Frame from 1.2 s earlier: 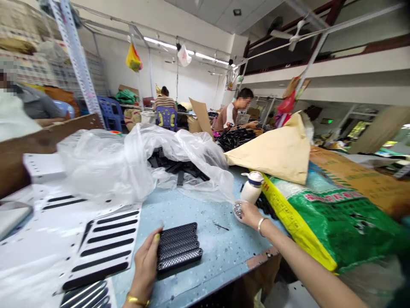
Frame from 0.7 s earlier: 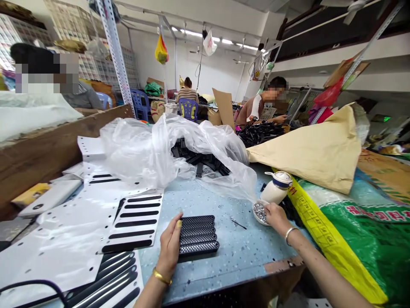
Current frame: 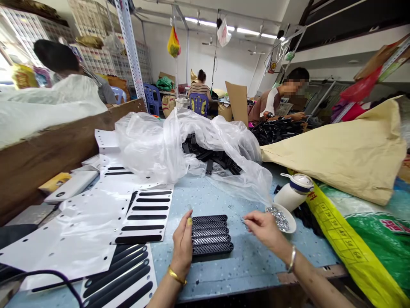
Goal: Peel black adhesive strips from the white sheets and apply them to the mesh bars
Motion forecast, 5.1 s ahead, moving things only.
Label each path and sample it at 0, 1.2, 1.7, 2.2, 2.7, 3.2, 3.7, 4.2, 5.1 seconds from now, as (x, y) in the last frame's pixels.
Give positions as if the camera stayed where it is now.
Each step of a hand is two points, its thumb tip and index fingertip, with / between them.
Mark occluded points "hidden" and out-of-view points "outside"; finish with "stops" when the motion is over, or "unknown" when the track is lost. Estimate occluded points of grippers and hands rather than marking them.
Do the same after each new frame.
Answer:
pinch of small silver washers: (244, 221) (209, 228) stops
left hand: (190, 218)/(193, 211) (192, 220)/(196, 217) (193, 232)/(206, 222) (192, 237)/(204, 234) (196, 221)/(201, 219) (188, 222)/(199, 216) (187, 231)/(201, 221) (186, 231)/(202, 220) (186, 235)/(205, 223)
right hand: (247, 219)/(243, 221) (284, 216)/(280, 216) (225, 227)/(220, 228) (220, 223)/(218, 227) (222, 218)/(217, 219) (227, 221)/(219, 219) (235, 226)/(224, 219) (241, 234)/(227, 218) (234, 232)/(221, 225)

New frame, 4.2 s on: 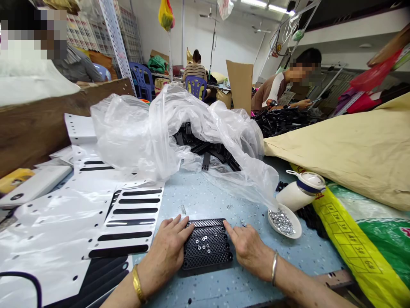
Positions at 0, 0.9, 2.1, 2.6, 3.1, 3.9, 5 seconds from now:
left hand: (177, 241)/(195, 226) (175, 248)/(198, 232) (179, 249)/(201, 233) (164, 250)/(190, 233) (164, 250)/(187, 235) (170, 262)/(198, 240) (172, 262)/(198, 241)
right hand: (240, 240)/(224, 223) (233, 242)/(218, 232) (236, 240)/(221, 228) (238, 244)/(223, 232) (239, 245)/(223, 232) (226, 247)/(207, 236) (239, 254)/(223, 239)

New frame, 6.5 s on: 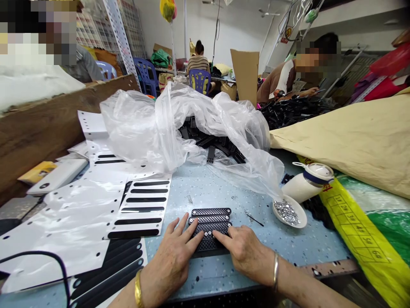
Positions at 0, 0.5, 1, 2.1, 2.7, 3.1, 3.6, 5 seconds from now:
left hand: (178, 256)/(205, 234) (177, 256)/(204, 234) (178, 255)/(204, 235) (168, 260)/(198, 236) (166, 261)/(195, 236) (175, 262)/(194, 238) (174, 260)/(194, 239) (191, 239)/(195, 240)
right hand: (232, 245)/(213, 232) (246, 246)/(225, 233) (253, 251)/(232, 234) (250, 261)/(230, 235) (251, 261)/(231, 235) (250, 260)/(230, 236) (250, 260)/(229, 236) (239, 251)/(229, 237)

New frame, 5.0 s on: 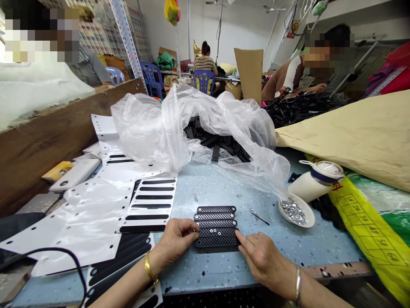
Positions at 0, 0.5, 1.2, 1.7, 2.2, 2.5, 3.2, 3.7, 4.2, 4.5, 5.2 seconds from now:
left hand: (197, 234)/(201, 236) (198, 227)/(193, 236) (198, 229)/(192, 242) (185, 247)/(200, 232) (182, 248)/(200, 235) (179, 247)/(199, 236) (175, 248)/(198, 235) (209, 234)/(208, 239) (207, 243)/(208, 251) (206, 244)/(210, 246) (197, 258)/(212, 244)
right hand: (243, 247)/(233, 233) (244, 248)/(234, 233) (244, 249)/(233, 233) (245, 248)/(234, 234) (244, 246)/(233, 233) (243, 246)/(234, 232) (243, 248)/(234, 232) (225, 235)/(224, 242) (227, 239)/(229, 251) (228, 243)/(225, 243) (233, 247)/(222, 238)

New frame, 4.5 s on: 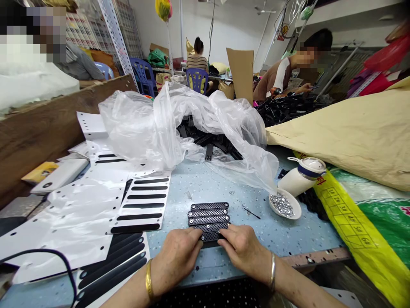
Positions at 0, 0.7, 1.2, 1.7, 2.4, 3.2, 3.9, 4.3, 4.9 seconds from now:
left hand: (200, 240)/(203, 242) (191, 255)/(206, 240) (192, 254)/(207, 239) (194, 255)/(209, 239) stops
right hand: (221, 238)/(218, 238) (226, 241)/(216, 234) (245, 245)/(229, 235) (247, 246)/(230, 234) (245, 254)/(230, 233) (230, 233)/(230, 232) (230, 228)/(233, 235) stops

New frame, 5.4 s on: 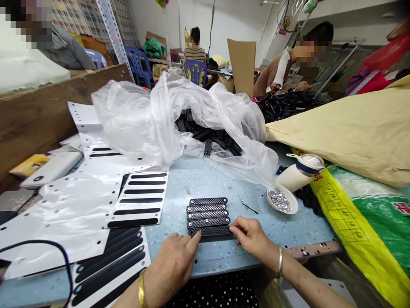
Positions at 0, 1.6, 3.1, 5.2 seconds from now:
left hand: (189, 247)/(203, 234) (190, 231)/(186, 233) outside outside/(67, 267)
right hand: (230, 227)/(233, 235) (231, 226)/(232, 236) (181, 294)/(168, 303) (141, 289)/(134, 296)

